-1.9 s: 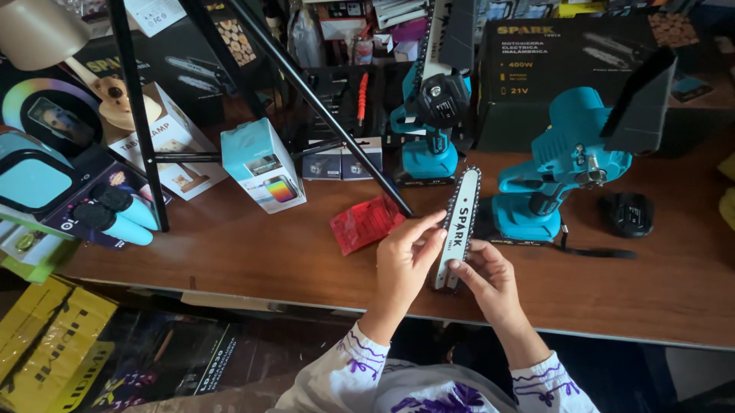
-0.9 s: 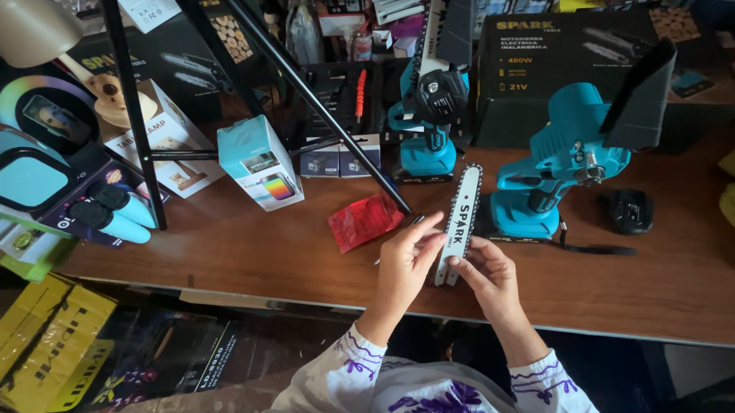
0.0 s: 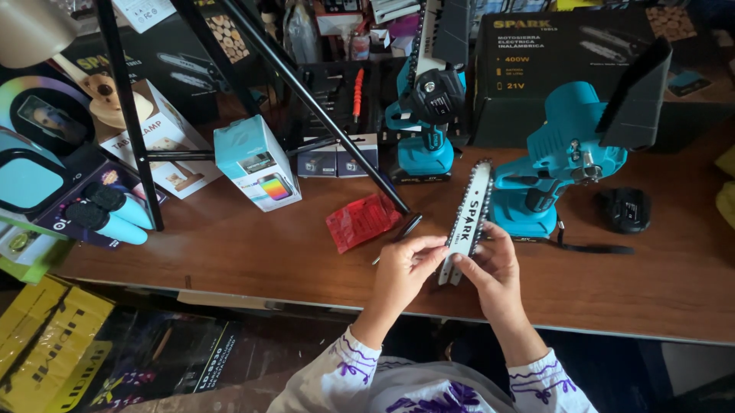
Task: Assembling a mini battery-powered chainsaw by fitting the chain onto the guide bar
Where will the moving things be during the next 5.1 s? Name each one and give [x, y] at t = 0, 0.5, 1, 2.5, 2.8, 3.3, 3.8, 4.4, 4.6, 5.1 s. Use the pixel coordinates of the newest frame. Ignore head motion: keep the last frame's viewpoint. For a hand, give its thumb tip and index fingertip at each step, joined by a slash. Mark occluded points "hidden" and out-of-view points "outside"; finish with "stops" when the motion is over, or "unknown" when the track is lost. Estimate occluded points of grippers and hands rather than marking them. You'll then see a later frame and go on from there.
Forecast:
white SPARK guide bar: [466, 223] [473, 222] [479, 220] [467, 223] [462, 226] [463, 225] [458, 227] [443, 221] stops
dark metal saw chain loop: [478, 224] [485, 224] [489, 223] [480, 226] [478, 228] [476, 228] [471, 229] [457, 221] stops
left hand: [447, 249]/[449, 240] [443, 261]/[444, 253] [439, 274]/[440, 267] [440, 262]/[439, 255] [445, 250]/[440, 243] [440, 264]/[436, 257] [449, 250]/[439, 234] [440, 241]/[434, 232] stops
right hand: [455, 256]/[479, 224] [455, 258]/[482, 225] [461, 254]/[487, 225] [453, 260]/[479, 226] [449, 263]/[474, 223] [450, 261]/[475, 227] [449, 264]/[469, 234] [458, 254]/[462, 236] stops

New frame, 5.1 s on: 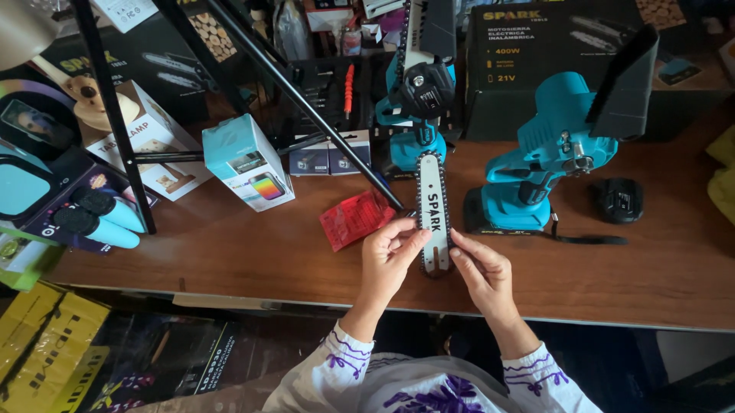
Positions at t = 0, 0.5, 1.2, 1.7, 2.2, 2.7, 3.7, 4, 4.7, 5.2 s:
white SPARK guide bar: [433, 212] [423, 202] [416, 200] [421, 201] [423, 198] [419, 198] [428, 193] [427, 192] [416, 182] [415, 183]
dark metal saw chain loop: [447, 212] [437, 202] [431, 200] [436, 201] [438, 199] [433, 197] [441, 192] [440, 192] [429, 181] [429, 182]
left hand: [434, 233]/[425, 224] [419, 224]/[414, 215] [417, 221]/[410, 211] [419, 223]/[412, 214] [423, 222]/[415, 212] [419, 223]/[414, 211] [428, 218]/[422, 206] [429, 216]/[421, 205] [419, 207]/[413, 198] [417, 208]/[411, 199]
right hand: [451, 251]/[452, 233] [445, 256]/[450, 236] [447, 252]/[448, 234] [436, 260]/[441, 238] [438, 260]/[442, 252] [442, 261]/[447, 252] [440, 266]/[448, 257] [443, 264]/[449, 257] [443, 265]/[449, 255] [447, 264]/[455, 247]

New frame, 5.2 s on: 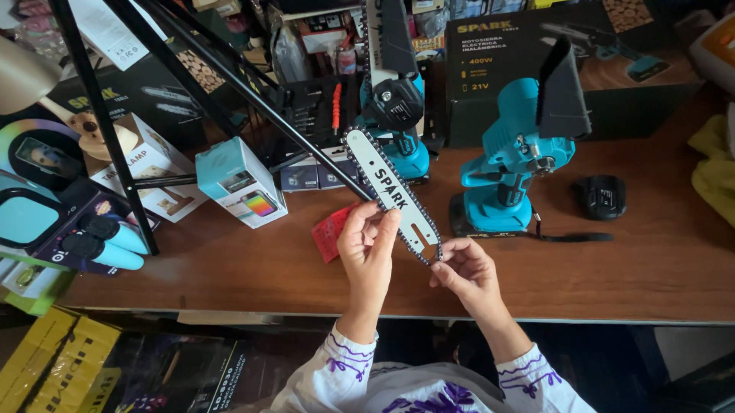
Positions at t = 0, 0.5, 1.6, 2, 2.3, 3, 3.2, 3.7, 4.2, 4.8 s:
white SPARK guide bar: [392, 190] [389, 191] [403, 198] [409, 200] [417, 200] [425, 202] [422, 202] [414, 200] [416, 198] [422, 194]
dark metal saw chain loop: [408, 189] [406, 190] [418, 196] [424, 198] [431, 197] [423, 204] [422, 204] [429, 197] [431, 196] [437, 192]
left hand: [395, 214]/[389, 206] [393, 214]/[386, 207] [409, 224]/[401, 217] [419, 228]/[409, 215] [412, 233]/[412, 226] [417, 244]/[419, 232] [414, 243]/[415, 232] [407, 235]/[403, 214] [408, 238]/[396, 206] [413, 239]/[403, 207]
right hand: [434, 267]/[440, 250] [434, 266]/[439, 249] [416, 254]/[446, 220] [421, 256]/[450, 221] [424, 258]/[454, 223] [420, 280]/[434, 232] [420, 283]/[428, 235] [432, 259]/[462, 225] [435, 256]/[465, 223] [436, 256]/[467, 222]

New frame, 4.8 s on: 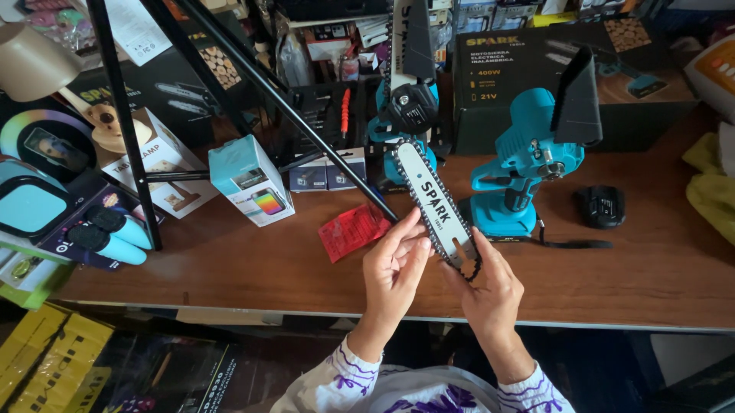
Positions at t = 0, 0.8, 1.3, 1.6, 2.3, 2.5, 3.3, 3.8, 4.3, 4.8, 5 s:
white SPARK guide bar: [435, 202] [423, 209] [417, 213] [416, 214] [419, 215] [421, 215] [444, 206] [446, 208] [446, 222] [441, 244] [441, 245]
dark metal saw chain loop: [450, 201] [438, 207] [432, 212] [431, 212] [434, 215] [435, 215] [433, 219] [435, 219] [432, 228] [433, 246] [433, 248]
left hand: [427, 247]/[418, 215] [427, 239]/[415, 224] [421, 235]/[414, 224] [419, 235]/[412, 224] [422, 237]/[416, 226] [423, 237]/[416, 226] [409, 231]/[406, 213] [400, 228]/[402, 208] [388, 227]/[391, 231] [373, 209]/[381, 211] [371, 211]/[380, 210]
right hand: [445, 264]/[478, 231] [432, 279]/[466, 235] [453, 258]/[449, 250] [448, 260]/[448, 252] [443, 263]/[445, 252] [443, 264]/[444, 252] [459, 253]/[462, 248] [466, 257]/[468, 250] [478, 267]/[474, 260] [480, 272]/[486, 273] [478, 274]/[490, 278]

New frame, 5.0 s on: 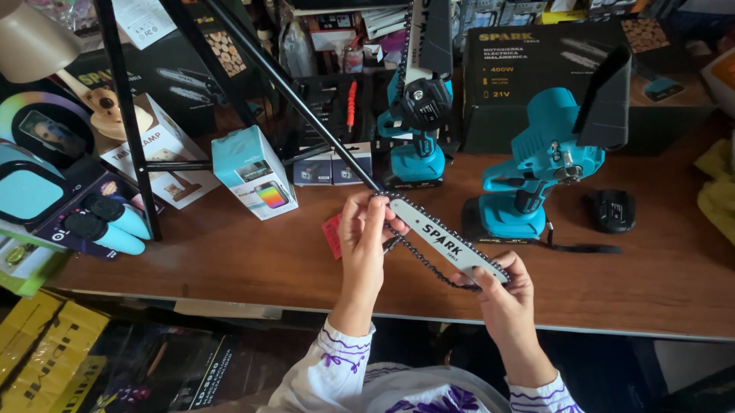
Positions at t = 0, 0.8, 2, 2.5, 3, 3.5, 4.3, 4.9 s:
white SPARK guide bar: [446, 241] [442, 262] [466, 356] [428, 304] [416, 278] [421, 236] [417, 244] [417, 244]
dark metal saw chain loop: [439, 243] [433, 241] [446, 280] [502, 278] [487, 270] [495, 285] [460, 303] [459, 237]
left hand: [378, 204]/[387, 204] [386, 206]/[379, 213] [430, 208]/[433, 215] [402, 236]/[442, 262] [420, 277]/[408, 274] [423, 247]/[412, 229] [460, 282]/[470, 274] [421, 229]/[427, 232]
right hand: [483, 271]/[494, 275] [478, 275]/[487, 267] [472, 321]/[456, 323] [461, 277]/[469, 278] [497, 242]/[480, 255] [509, 276]/[504, 310] [441, 329]/[455, 341] [485, 265]/[482, 248]

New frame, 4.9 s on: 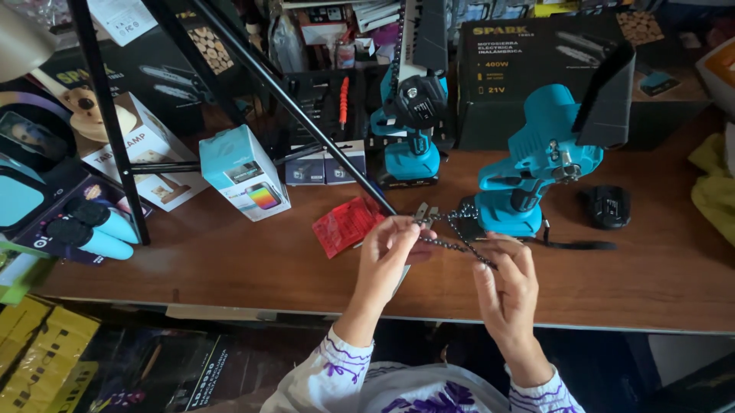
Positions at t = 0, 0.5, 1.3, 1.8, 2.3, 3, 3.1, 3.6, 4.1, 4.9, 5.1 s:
dark metal saw chain loop: [455, 235] [449, 236] [424, 266] [426, 246] [425, 246] [449, 245] [456, 246] [461, 250] [445, 251] [450, 247] [454, 253]
left hand: [417, 228]/[422, 230] [390, 223]/[400, 224] [375, 214]/[383, 222] [363, 208]/[368, 210] [373, 210]/[381, 209] [434, 242]/[431, 213] [438, 243]/[436, 216] [414, 233]/[417, 207] [388, 221]/[396, 199] [420, 234]/[413, 185] [427, 235]/[421, 192]
right hand: [481, 263]/[478, 246] [514, 258]/[504, 254] [441, 296]/[462, 295] [475, 287]/[483, 280] [483, 274]/[489, 258] [495, 278]/[503, 268] [498, 279]/[506, 268] [545, 280]/[560, 278] [524, 293]/[520, 284] [488, 281]/[487, 270] [504, 285]/[501, 273]

